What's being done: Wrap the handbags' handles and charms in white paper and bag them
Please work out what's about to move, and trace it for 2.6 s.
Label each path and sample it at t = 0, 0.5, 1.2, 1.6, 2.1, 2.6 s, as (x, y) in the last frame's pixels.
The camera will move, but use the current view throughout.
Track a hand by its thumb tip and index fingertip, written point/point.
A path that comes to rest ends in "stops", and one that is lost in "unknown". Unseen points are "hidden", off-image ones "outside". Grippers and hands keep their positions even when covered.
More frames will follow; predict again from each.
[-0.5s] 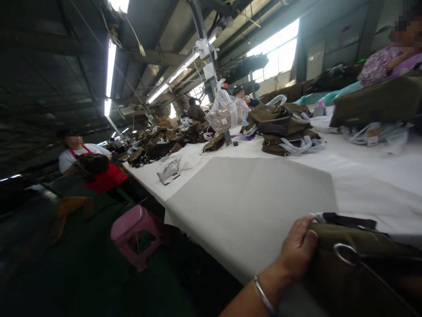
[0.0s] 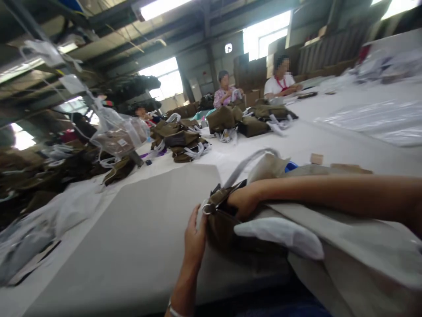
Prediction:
olive handbag with white-wrapped handles: (247, 225) (254, 232) (254, 232) (254, 232) (254, 232) (257, 234)
large off-white paper sheet: hidden (350, 244) (321, 226) (308, 200) (317, 187) (268, 187)
left hand: (205, 210)/(201, 203) outside (358, 236)/(362, 246) (296, 169)/(296, 155) (317, 198)/(311, 159) (284, 183)/(274, 159)

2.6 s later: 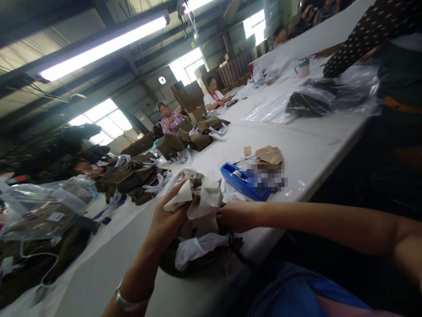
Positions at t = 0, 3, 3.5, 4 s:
olive handbag with white-wrapped handles: (196, 248) (204, 225) (203, 224) (200, 232)
right hand: (229, 228)/(217, 227) (216, 231)/(215, 235) (217, 226)/(214, 234) (218, 225)/(210, 225)

